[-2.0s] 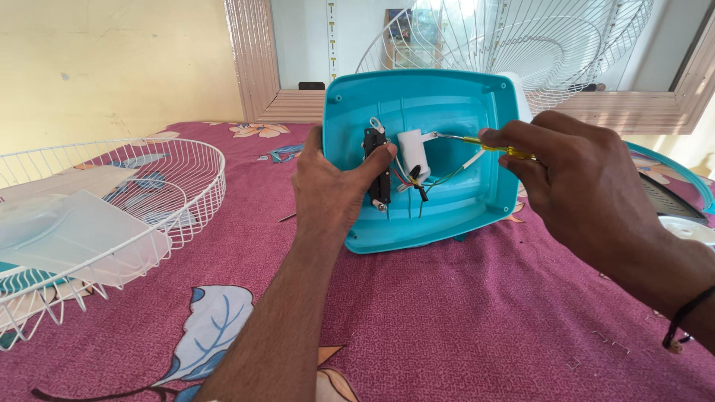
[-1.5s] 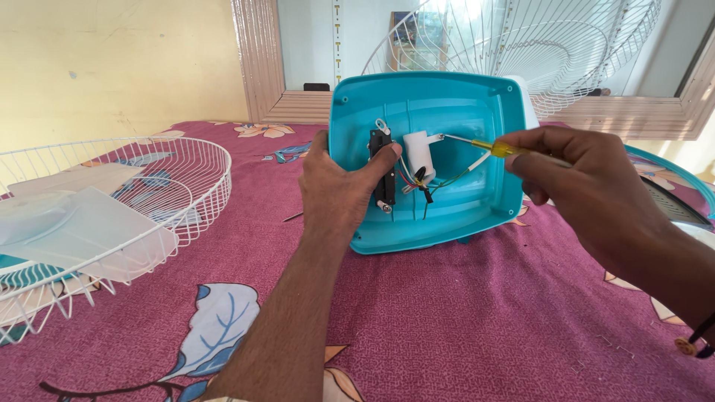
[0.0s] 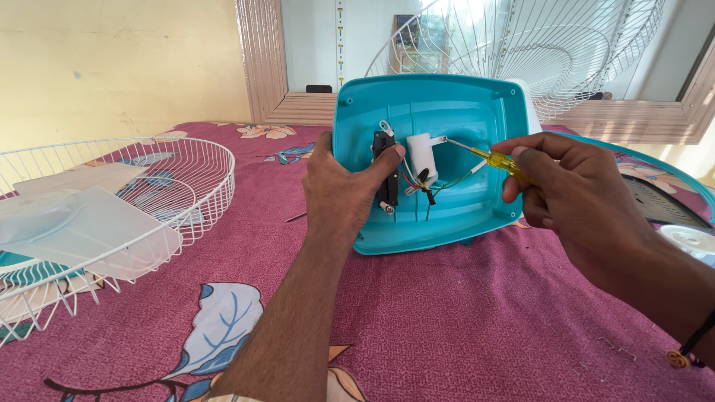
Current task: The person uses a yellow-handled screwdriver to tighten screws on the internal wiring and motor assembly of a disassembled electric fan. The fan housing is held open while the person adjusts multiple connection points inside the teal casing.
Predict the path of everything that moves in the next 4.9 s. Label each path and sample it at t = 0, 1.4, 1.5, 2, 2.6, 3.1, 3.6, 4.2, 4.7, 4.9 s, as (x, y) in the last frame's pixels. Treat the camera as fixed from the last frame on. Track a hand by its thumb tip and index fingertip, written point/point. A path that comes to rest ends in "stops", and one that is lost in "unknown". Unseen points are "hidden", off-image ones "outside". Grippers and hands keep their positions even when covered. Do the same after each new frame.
yellow-handled screwdriver: (499, 161) (501, 154) (503, 152) (499, 146) (509, 153) (512, 155) (502, 154) (513, 149) stops
right hand: (522, 156)/(496, 158) (502, 157)/(506, 171) (510, 159)/(512, 165) (502, 160)/(495, 139) (517, 163)/(513, 151) (515, 173)/(525, 155) (506, 173)/(509, 159) (529, 142)/(522, 164) stops

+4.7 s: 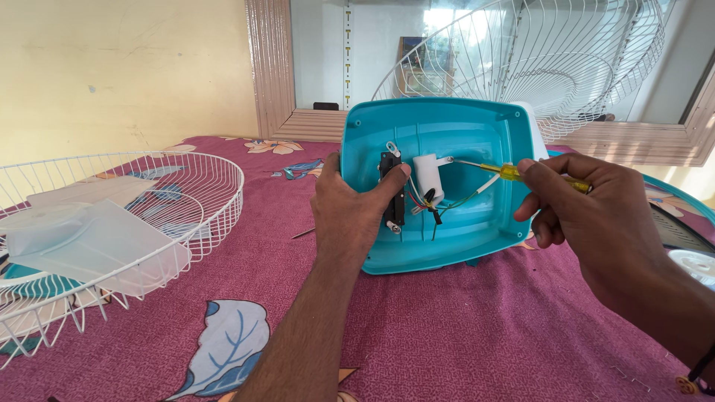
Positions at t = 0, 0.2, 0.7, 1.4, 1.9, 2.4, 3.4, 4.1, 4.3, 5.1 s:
right hand: (529, 168)/(522, 187) (531, 167)/(521, 186) (533, 169)/(519, 193) (518, 173)/(519, 170) (522, 184)/(505, 172) (548, 162)/(529, 176) (532, 171)/(518, 197) (541, 170)/(518, 192) (537, 166)/(519, 184) (516, 192)/(503, 178)

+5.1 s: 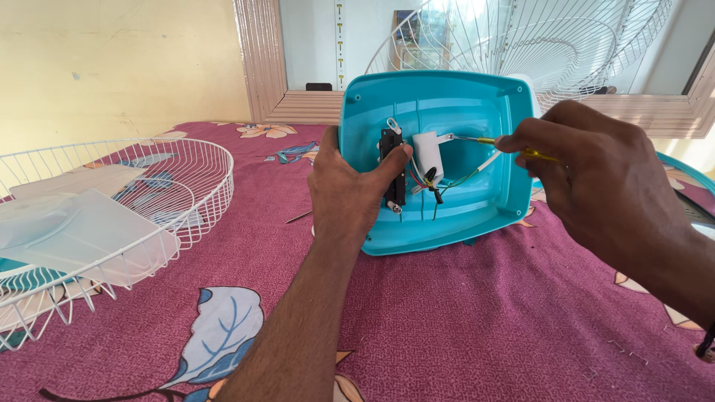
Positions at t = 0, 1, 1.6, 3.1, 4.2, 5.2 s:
yellow-handled screwdriver: (509, 145) (518, 146) (516, 146) (513, 135) (524, 149) (511, 149)
left hand: (411, 150)/(367, 129) (410, 148)/(363, 139) (412, 150)/(363, 136) (414, 149)/(369, 136) (429, 133)/(336, 53) (422, 147)/(339, 76)
right hand: (521, 165)/(507, 150) (544, 139)/(528, 153) (522, 150)/(526, 150) (526, 151)/(511, 141) (542, 146)/(523, 151) (527, 151)/(510, 153)

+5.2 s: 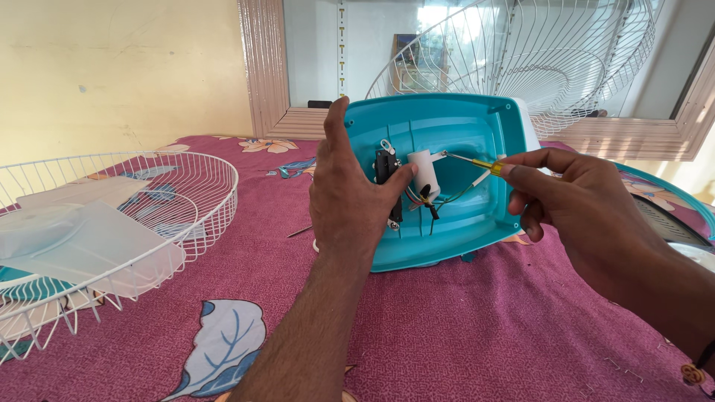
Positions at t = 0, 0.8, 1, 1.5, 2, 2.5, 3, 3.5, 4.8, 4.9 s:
yellow-handled screwdriver: (500, 170) (501, 163) (496, 163) (505, 163) (509, 167) (505, 167) (498, 169) (500, 166) (518, 269) (518, 269)
right hand: (515, 172)/(500, 173) (493, 166)/(492, 150) (495, 176)/(492, 157) (511, 181)/(493, 158) (525, 172)/(511, 160) (516, 175)/(506, 166) (501, 184)/(500, 165) (509, 188)/(502, 172) (511, 241)/(504, 228) (507, 217)/(501, 200)

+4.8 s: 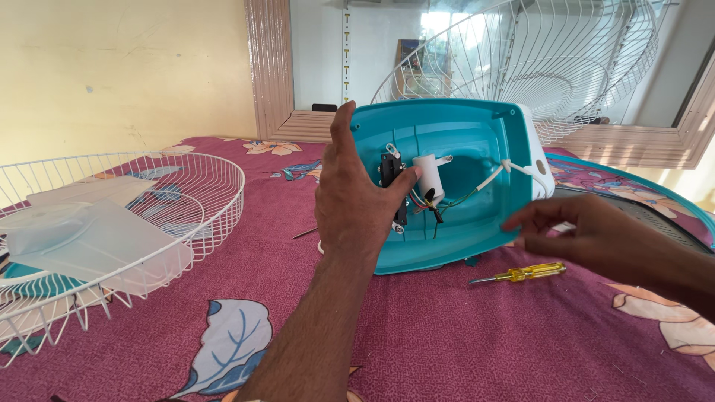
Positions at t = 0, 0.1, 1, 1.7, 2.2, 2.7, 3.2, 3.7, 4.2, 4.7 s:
teal fan base housing: (437, 184) (433, 186) (434, 183) (433, 185) (440, 184) (445, 187) (448, 185) (448, 187) (451, 187) (437, 188)
small metal screw: (450, 157) (450, 157) (444, 158) (504, 181) (586, 214) (612, 251) hidden hidden hidden hidden
left hand: (418, 170)/(345, 104) (417, 172)/(344, 105) (416, 171)/(342, 104) (416, 165)/(342, 103) (396, 157)/(349, 113) (497, 216)/(497, 202) (496, 223)/(491, 218) (490, 217)/(491, 206) (417, 168)/(401, 111) (406, 176)/(366, 169)
right hand: (512, 245)/(505, 233) (508, 222)/(503, 205) (445, 157)/(458, 171) (505, 190)/(504, 187) (590, 224)/(592, 226) (606, 257)/(607, 252) (584, 262)/(587, 254) (605, 252)/(606, 250) (555, 273)/(545, 247) (540, 285)/(526, 257)

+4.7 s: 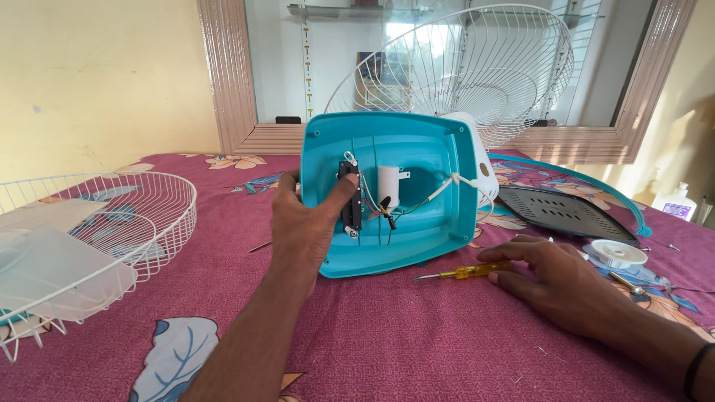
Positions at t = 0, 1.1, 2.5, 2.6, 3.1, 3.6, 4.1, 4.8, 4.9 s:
yellow-handled screwdriver: (466, 271) (420, 230) (400, 237) (400, 237) (399, 237) (389, 241) stops
left hand: (355, 182)/(320, 176) (362, 201)/(339, 184) (357, 199)/(337, 187) stops
right hand: (488, 279)/(477, 254) (429, 225)/(425, 232) (397, 240)/(399, 236) (396, 240)/(400, 234) (395, 240)/(400, 228) (381, 252)/(397, 250) (376, 253)/(388, 252) (417, 263)/(374, 251) (417, 263)/(383, 251)

